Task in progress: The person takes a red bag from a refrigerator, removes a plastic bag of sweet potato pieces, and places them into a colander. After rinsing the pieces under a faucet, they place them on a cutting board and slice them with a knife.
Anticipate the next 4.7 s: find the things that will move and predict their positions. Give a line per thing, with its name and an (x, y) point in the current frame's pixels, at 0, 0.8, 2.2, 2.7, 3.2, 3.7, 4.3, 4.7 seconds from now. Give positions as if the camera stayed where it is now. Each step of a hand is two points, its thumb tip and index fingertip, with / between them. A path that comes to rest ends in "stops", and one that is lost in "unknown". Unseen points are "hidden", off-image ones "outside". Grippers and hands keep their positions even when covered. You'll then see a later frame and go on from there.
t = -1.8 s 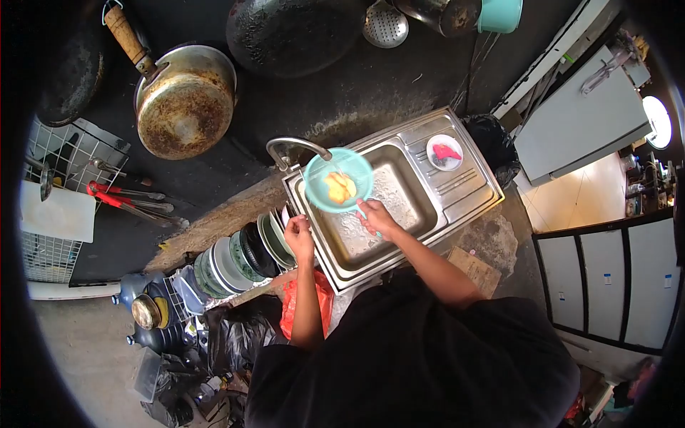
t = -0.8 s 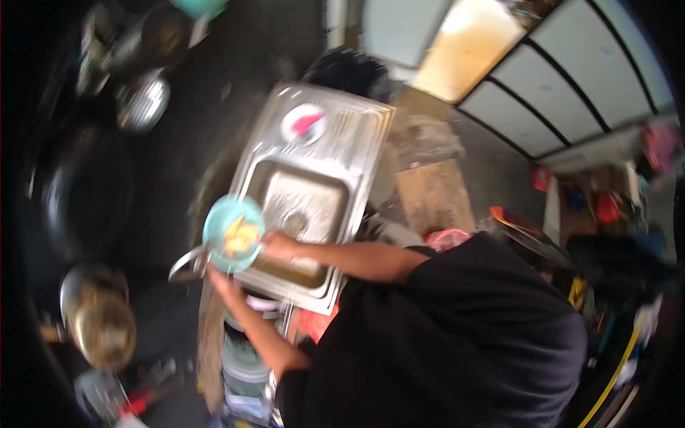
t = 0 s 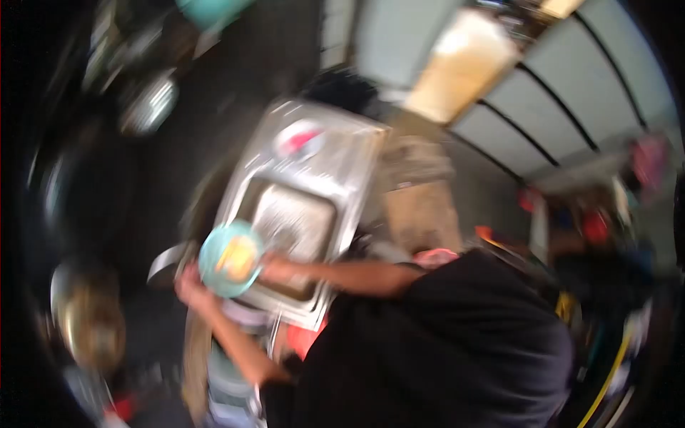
teal plastic colander: (231, 259) (300, 205) (277, 227) (274, 229) (269, 249) (276, 230) (272, 238) (271, 239)
left hand: (202, 271)/(194, 264) (277, 221)/(266, 213) (256, 271)/(249, 263) (260, 277)/(256, 269) (260, 284)/(257, 276) (259, 281)/(256, 273) (261, 282)/(257, 275) (264, 285)/(259, 280)
right hand: (257, 276)/(258, 274) (325, 228)/(322, 228) (304, 240)/(314, 255) (299, 247)/(309, 262) stops

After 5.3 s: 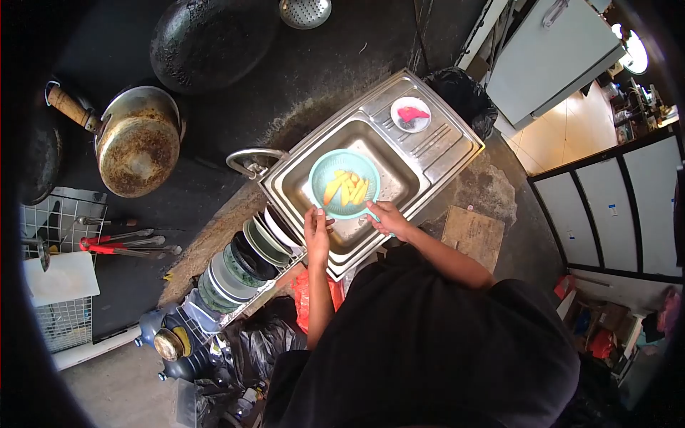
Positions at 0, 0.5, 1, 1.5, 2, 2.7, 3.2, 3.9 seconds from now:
left hand: (320, 210)/(317, 205) (318, 211)/(315, 206) (315, 214)/(315, 211) (325, 216)/(335, 226) (329, 212)/(345, 222) (307, 221)/(324, 223) (310, 220)/(323, 217) (298, 224)/(308, 221)

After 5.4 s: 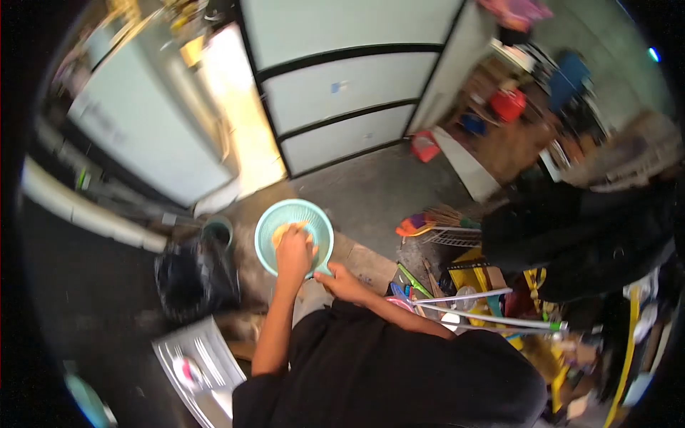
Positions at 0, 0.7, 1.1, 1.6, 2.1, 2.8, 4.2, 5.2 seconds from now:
teal plastic colander: (294, 238) (428, 112) (486, 101) (526, 100) (552, 104) (554, 94) (511, 57) (514, 52)
left hand: (313, 245)/(305, 239) (430, 124)/(428, 119) (488, 109)/(487, 109) (521, 87)/(519, 86) (545, 92)/(545, 91) (549, 88)/(548, 88) (514, 58)/(512, 58) (514, 54)/(512, 53)
right hand: (315, 274)/(318, 278) (425, 132)/(422, 138) (485, 114)/(482, 119) (524, 105)/(521, 108) (550, 105)/(548, 107) (562, 105)/(559, 106) (529, 58)/(528, 58) (521, 52)/(519, 52)

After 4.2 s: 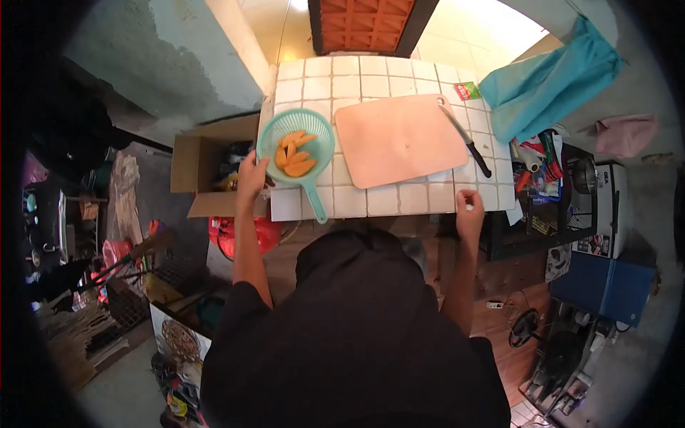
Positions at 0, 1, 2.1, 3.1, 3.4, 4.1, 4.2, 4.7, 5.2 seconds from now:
black-handled knife: (467, 140) (483, 135) (450, 139) (441, 140) (422, 156) (454, 97) (456, 97) (474, 103) (501, 115)
pink cutting board: (401, 140) (401, 140) (401, 140) (401, 140) (401, 140) (403, 132) (402, 130) (407, 130) (416, 134)
sweet potato piece: hidden (296, 145) (376, 135) (342, 163) (338, 169) (333, 124) (329, 123) (329, 117) (327, 143)
left hand: (265, 159)/(264, 154) (307, 145)/(295, 138) (380, 134)/(372, 131) (348, 157)/(346, 162) (343, 164)/(342, 166) (336, 122)/(341, 128) (333, 120)/(339, 126) (334, 113)/(337, 119) (319, 133)/(328, 127)
right hand: (460, 195)/(463, 192) (486, 162)/(482, 160) (463, 161)/(460, 162) (448, 166)/(448, 166) (438, 177)/(438, 174) (458, 113)/(454, 118) (461, 110)/(455, 115) (473, 113)/(465, 116) (502, 121)/(493, 119)

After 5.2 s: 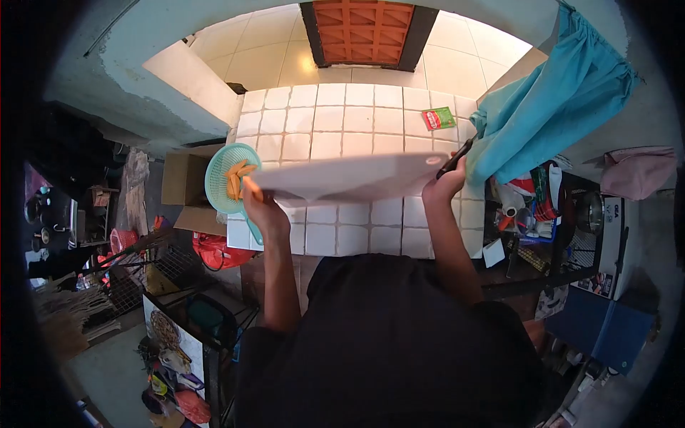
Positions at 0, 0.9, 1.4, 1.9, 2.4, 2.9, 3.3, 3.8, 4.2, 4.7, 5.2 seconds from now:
black-handled knife: (460, 154) (442, 154) (407, 167) (403, 171) (389, 179) (371, 204) stops
pink cutting board: (351, 178) (362, 188) stops
sweet potato piece: (255, 190) (277, 197) (331, 186) (345, 188) (350, 187) stops
left hand: (246, 182)/(257, 174) (276, 197)/(286, 193) (335, 189)/(330, 183) (348, 195)/(343, 179) stops
right hand: (465, 159)/(453, 157) (445, 168)/(428, 173) (409, 189)/(405, 194) (406, 192)/(405, 194) (399, 197)/(394, 199) (383, 217)/(384, 224) stops

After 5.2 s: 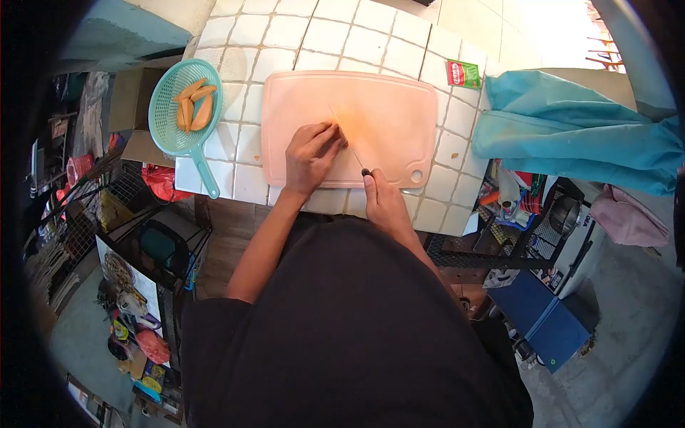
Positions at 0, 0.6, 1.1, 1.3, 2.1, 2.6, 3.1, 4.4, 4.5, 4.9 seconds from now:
black-handled knife: (358, 159) (358, 149) (374, 148) (371, 148) (369, 150) (368, 152) (357, 161) stops
sweet potato piece: (340, 134) (340, 128) (338, 131) (319, 130) (327, 136) (336, 140) (341, 142) (340, 142) (340, 141) hidden
left hand: (339, 141)/(335, 125) (339, 141)/(335, 124) (337, 146)/(332, 129) (320, 146)/(313, 135) (328, 148)/(320, 139) (340, 156)/(344, 130) (341, 149)/(338, 133) stops
right hand: (368, 177)/(372, 183) (370, 165)/(371, 174) (380, 170)/(381, 176) (381, 172)/(381, 175) (377, 174)/(372, 177) (377, 177)/(367, 182) (371, 183)/(365, 187) (363, 183)/(366, 188) stops

